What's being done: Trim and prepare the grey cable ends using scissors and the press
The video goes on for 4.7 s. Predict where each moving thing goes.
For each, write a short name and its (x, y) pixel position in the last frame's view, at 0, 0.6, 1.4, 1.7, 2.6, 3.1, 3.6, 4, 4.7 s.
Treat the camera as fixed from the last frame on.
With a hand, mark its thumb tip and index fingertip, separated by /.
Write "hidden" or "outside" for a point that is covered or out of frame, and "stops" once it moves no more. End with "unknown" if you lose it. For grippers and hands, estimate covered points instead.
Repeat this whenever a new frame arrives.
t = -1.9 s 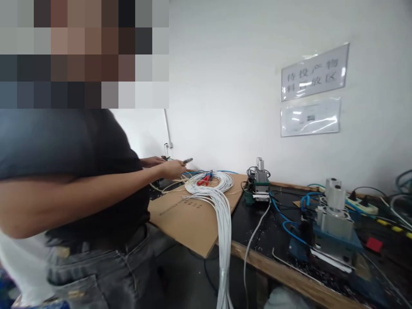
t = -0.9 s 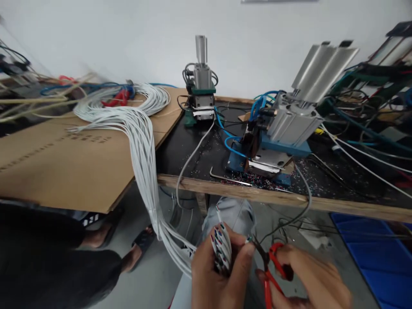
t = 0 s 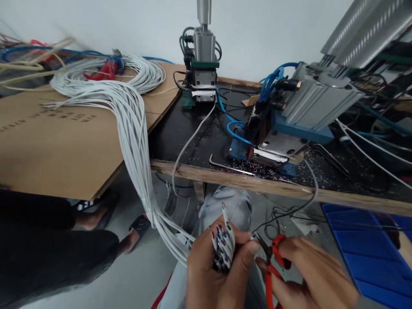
bundle of grey cables: (223, 245) (225, 249) (228, 249) (231, 250) (229, 241) (229, 242) (236, 241) (241, 237) (243, 242)
red-handled scissors: (272, 260) (271, 264) (278, 264) (279, 266) (337, 268) (371, 270) (352, 162) (323, 149) (323, 149)
left hand: (251, 244)/(250, 245) (252, 241)/(251, 247) (255, 242)/(255, 246) (254, 240)/(254, 249) (250, 235)/(252, 252) (251, 236)/(253, 256) (258, 239)/(260, 256) (266, 233)/(269, 243) (268, 252)/(266, 243)
right hand: (275, 245)/(277, 258) (272, 247)/(276, 257) (275, 245)/(283, 260) (277, 247)/(284, 263) unknown

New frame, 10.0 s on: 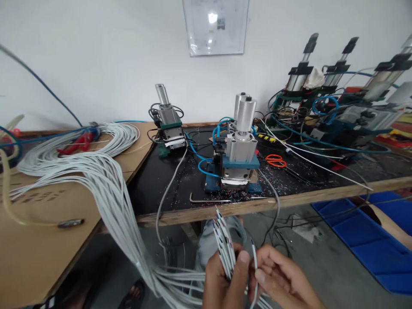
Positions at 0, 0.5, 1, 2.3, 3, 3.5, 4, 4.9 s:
bundle of grey cables: (225, 247) (214, 238) (224, 245) (224, 262) (242, 258) (228, 261) (224, 254) (224, 257)
single grey cable: hidden (265, 290) hidden (256, 280) (258, 301) (254, 297) (249, 277) (251, 269)
left hand: (247, 251)/(246, 263) (233, 237)/(234, 257) (248, 252)/(241, 260) (255, 273)/(255, 280) (250, 297)/(253, 302) (251, 291)/(250, 298) (248, 262)/(247, 278) (249, 258)/(248, 282)

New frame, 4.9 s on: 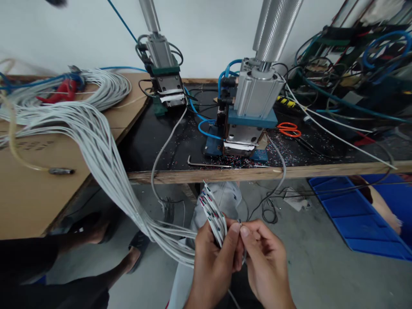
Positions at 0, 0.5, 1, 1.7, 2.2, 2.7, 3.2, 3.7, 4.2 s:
bundle of grey cables: (214, 216) (217, 213) (212, 193) (183, 155) (172, 152) (160, 160) (158, 167) (130, 194) (128, 199)
single grey cable: (241, 228) (244, 236) (244, 224) (245, 168) (242, 164) (240, 166) (236, 168) (232, 165) (237, 168)
left hand: (240, 219)/(236, 239) (242, 218)/(237, 220) (242, 195)/(232, 209) (215, 149)/(215, 160) (212, 144)/(216, 157) (209, 149)/(212, 166) (215, 155)/(211, 175) (225, 165)/(200, 186) (224, 170)/(200, 198)
right hand: (241, 228)/(237, 242) (243, 227)/(239, 242) (253, 227)/(242, 219) (248, 167)/(243, 163) (246, 158)/(240, 154) (247, 156)/(240, 152) (240, 157)/(237, 151) (233, 155)/(233, 149) (243, 158)/(236, 148)

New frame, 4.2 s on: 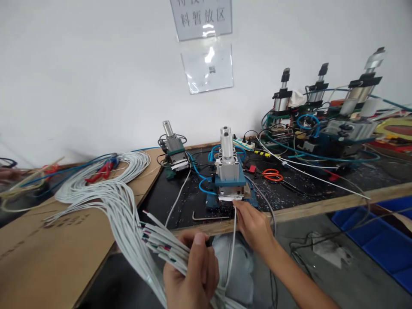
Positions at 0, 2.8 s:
bundle of grey cables: (169, 247) (213, 246)
left hand: (208, 227)/(203, 247) (229, 237)/(236, 248)

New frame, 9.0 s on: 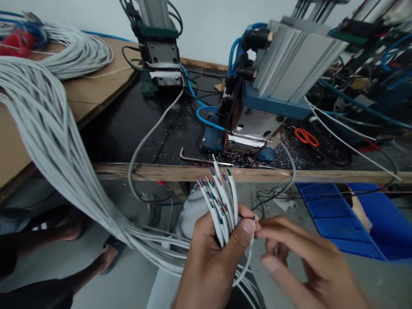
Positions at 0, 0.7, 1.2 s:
single grey cable: (254, 230) (276, 246) hidden
left hand: (253, 216)/(253, 217) (244, 232)/(250, 218) unknown
right hand: (265, 247)/(255, 241) (271, 256)/(279, 274) outside

